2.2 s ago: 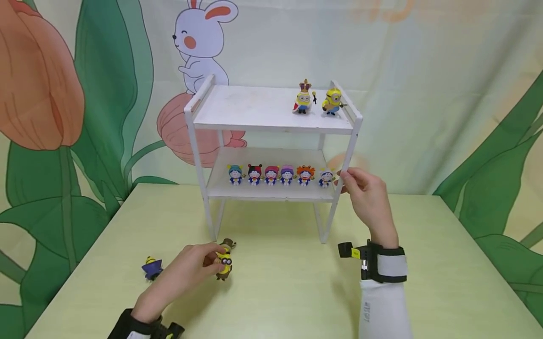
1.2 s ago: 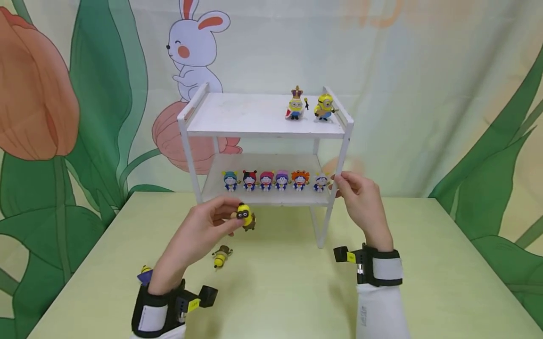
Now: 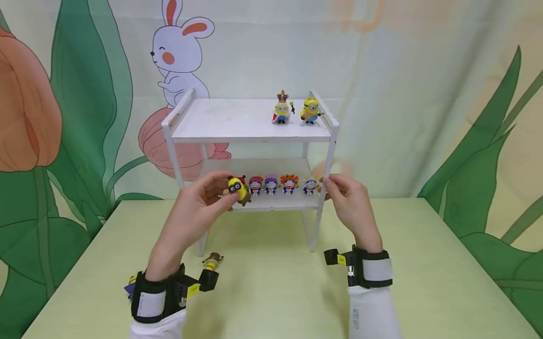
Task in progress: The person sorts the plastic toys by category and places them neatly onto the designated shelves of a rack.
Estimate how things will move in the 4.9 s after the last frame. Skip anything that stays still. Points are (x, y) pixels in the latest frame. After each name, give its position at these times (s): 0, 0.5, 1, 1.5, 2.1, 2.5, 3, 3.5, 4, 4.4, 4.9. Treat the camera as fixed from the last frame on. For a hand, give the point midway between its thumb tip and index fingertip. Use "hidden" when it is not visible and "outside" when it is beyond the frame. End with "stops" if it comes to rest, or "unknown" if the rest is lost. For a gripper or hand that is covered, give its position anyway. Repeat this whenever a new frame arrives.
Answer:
caveman minion toy with club: (238, 190) (244, 131) (257, 111) stops
left hand: (234, 185) (241, 133) (254, 113) (252, 109) (252, 110) (253, 110) (253, 111) (255, 107) (223, 103) (179, 156) (184, 211)

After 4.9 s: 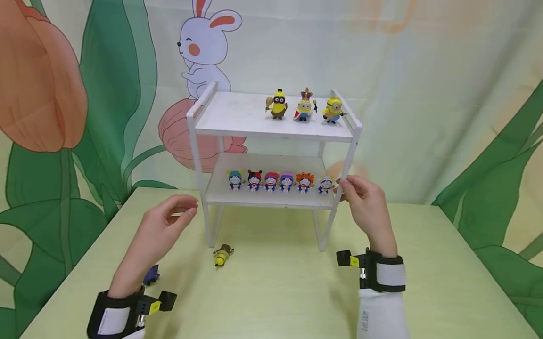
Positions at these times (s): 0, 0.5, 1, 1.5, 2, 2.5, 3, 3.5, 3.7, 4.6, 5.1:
tall caveman minion toy with spear: (222, 255) (222, 255) (222, 255) (221, 258) (222, 257) (221, 257) (223, 252) (225, 246) (227, 245) (233, 239) (231, 208)
left hand: (200, 201) (220, 229) (221, 240) (228, 251) (228, 249) (227, 249) (230, 242) (232, 236) (233, 234) (239, 230) (236, 205)

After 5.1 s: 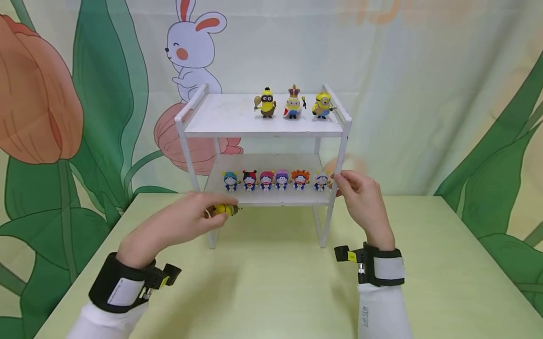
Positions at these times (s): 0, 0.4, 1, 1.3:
tall caveman minion toy with spear: (223, 210) (225, 171) (222, 117) hidden
left hand: (231, 206) (230, 167) (226, 119) unknown

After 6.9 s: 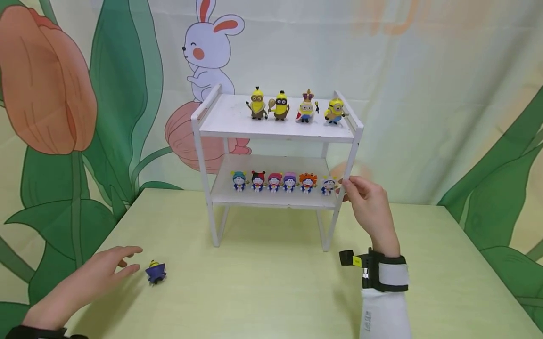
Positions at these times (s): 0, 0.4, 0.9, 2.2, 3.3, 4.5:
minion toy with purple cape: (155, 272) (155, 272) (159, 276) (161, 257) (179, 192) (209, 95)
left hand: (151, 249) (160, 250) (172, 245) (176, 247) (192, 193) (218, 100)

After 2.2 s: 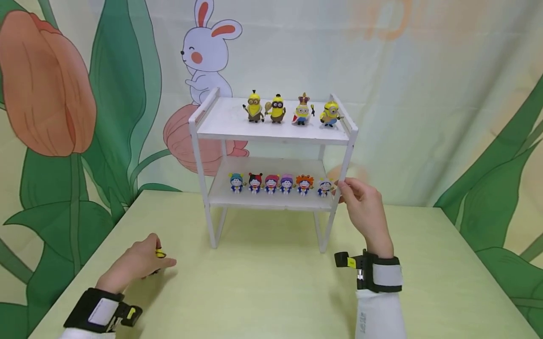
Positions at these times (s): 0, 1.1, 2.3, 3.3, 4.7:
minion toy with purple cape: (159, 258) (177, 194) (206, 98) (225, 99) (226, 108)
left hand: (174, 249) (190, 194) (215, 103) (231, 100) (233, 108)

